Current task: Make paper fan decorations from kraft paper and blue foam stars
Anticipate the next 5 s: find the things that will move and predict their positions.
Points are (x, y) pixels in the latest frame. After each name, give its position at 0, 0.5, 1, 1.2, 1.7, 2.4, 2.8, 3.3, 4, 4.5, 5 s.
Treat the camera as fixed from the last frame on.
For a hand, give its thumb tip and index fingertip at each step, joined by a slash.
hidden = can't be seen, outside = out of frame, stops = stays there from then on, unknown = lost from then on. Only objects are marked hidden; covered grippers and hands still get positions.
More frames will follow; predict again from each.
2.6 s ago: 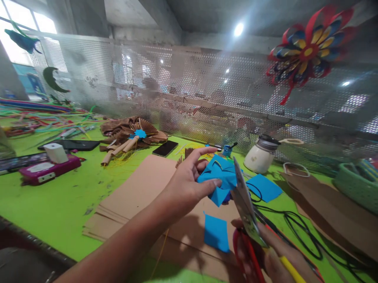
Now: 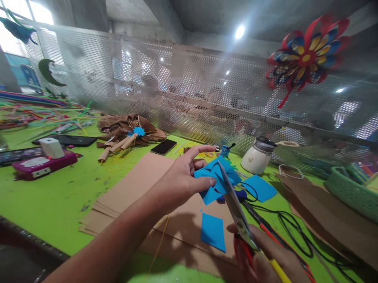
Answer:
scissors with red and yellow handles: hidden hidden (254, 208) (259, 204) (254, 209) (279, 210) (281, 213) (256, 207) (237, 203) (226, 211) (225, 219)
blue foam star: (213, 178) (213, 176) (209, 170) (211, 174) (218, 172) (235, 196) (239, 203) (228, 185) (218, 169) (216, 168) (219, 172)
blue foam offcut: (211, 195) (211, 194) (216, 177) (210, 193) (219, 180) (235, 198) (244, 202) (215, 232) stops
left hand: (219, 183)/(217, 151) (219, 180)/(216, 153) (214, 175)/(209, 149) (216, 179)/(217, 168) (214, 172)/(219, 171) (237, 196)/(235, 186) (239, 200)/(238, 189) (225, 185)/(222, 181) (215, 175)/(210, 166) (210, 172)/(208, 165) (212, 176)/(211, 169)

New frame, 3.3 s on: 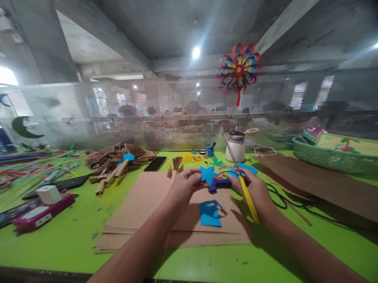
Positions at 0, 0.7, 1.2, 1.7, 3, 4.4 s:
scissors with red and yellow handles: (234, 184) (226, 189) (218, 199) (218, 204) (214, 204) (214, 204)
blue foam star: (207, 175) (198, 165) (196, 166) (200, 168) (205, 179) (205, 177)
left hand: (205, 174)/(203, 173) (195, 170)/(192, 165) (193, 169)/(191, 165) (196, 172)/(194, 167) (199, 173)/(201, 180) (201, 177)/(200, 179)

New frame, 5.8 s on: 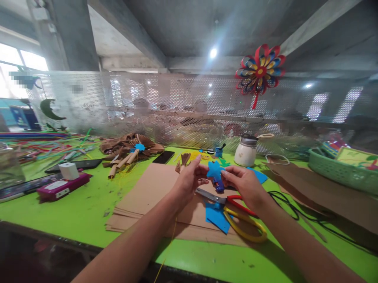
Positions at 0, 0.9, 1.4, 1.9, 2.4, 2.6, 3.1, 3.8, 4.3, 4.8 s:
blue foam star: (215, 170) (214, 173) (214, 173) (215, 172) (219, 173) (219, 173) (216, 181) (207, 193) (210, 183) (203, 180)
folded kraft paper fan with yellow string: (184, 164) (184, 164) (184, 164) (184, 164) (184, 164) (184, 164) (190, 162) (199, 160) (203, 166) (196, 167)
left hand: (202, 158)/(208, 170) (213, 171)/(210, 171) (213, 172)/(210, 173) (203, 163)/(204, 168) (182, 152)/(183, 154) (177, 153)/(178, 156) unknown
right hand: (221, 172)/(222, 177) (226, 165)/(222, 175) (222, 169)/(221, 176) (222, 171)/(224, 177) (224, 171)/(227, 178) (224, 172)/(227, 178) (220, 180)/(223, 186) (212, 191)/(217, 196) (216, 182)/(218, 188) (219, 193)/(223, 196)

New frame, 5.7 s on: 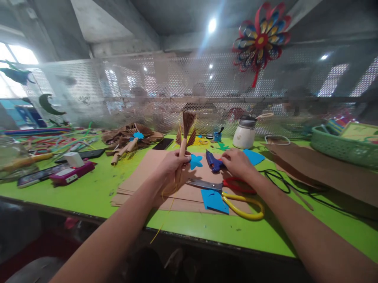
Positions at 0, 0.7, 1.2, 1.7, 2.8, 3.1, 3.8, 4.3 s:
blue foam star: (196, 161) (190, 171) stops
dark blue hot glue gun: (214, 163) (216, 161) (204, 149) (207, 149) (209, 147) (210, 146) stops
left hand: (193, 159)/(191, 156) (192, 158)/(189, 157) (187, 154)/(187, 158) (186, 152)/(186, 155) (192, 153)/(192, 155) stops
right hand: (223, 157)/(223, 159) (222, 165)/(220, 163) (209, 157)/(209, 162) (209, 154)/(210, 163) (209, 152)/(213, 163) (210, 151)/(216, 165) stops

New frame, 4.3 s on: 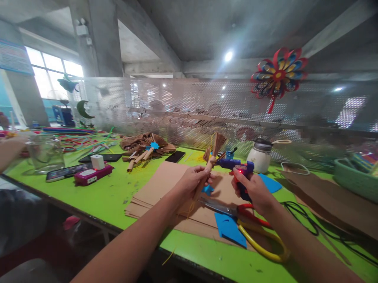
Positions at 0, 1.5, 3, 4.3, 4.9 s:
blue foam star: (207, 189) (207, 189) (200, 190) (210, 166) (211, 166)
folded kraft paper fan with yellow string: (211, 164) (198, 155) (194, 155) (210, 161) (211, 161)
dark blue hot glue gun: (238, 167) (241, 172) (223, 186) stops
left hand: (213, 170)/(212, 174) (198, 164)/(199, 165) (196, 163)/(195, 164) (209, 174)/(210, 173) (208, 174)/(209, 175)
right hand: (234, 171)/(236, 185) (234, 175)/(237, 177) (207, 193)/(211, 192) (216, 170)/(216, 174) (217, 170)/(219, 172)

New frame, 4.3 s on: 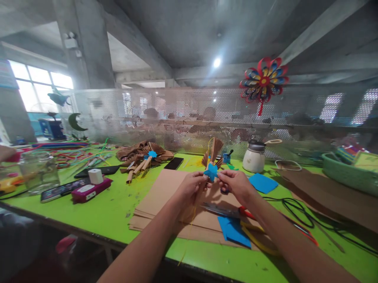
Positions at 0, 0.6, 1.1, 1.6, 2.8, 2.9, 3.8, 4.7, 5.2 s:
right hand: (217, 174)/(217, 178) (217, 174)/(219, 176) (217, 174)/(218, 176) (216, 173)/(218, 176) (219, 173)/(219, 174) (219, 173)/(219, 174) (219, 173)/(220, 173) stops

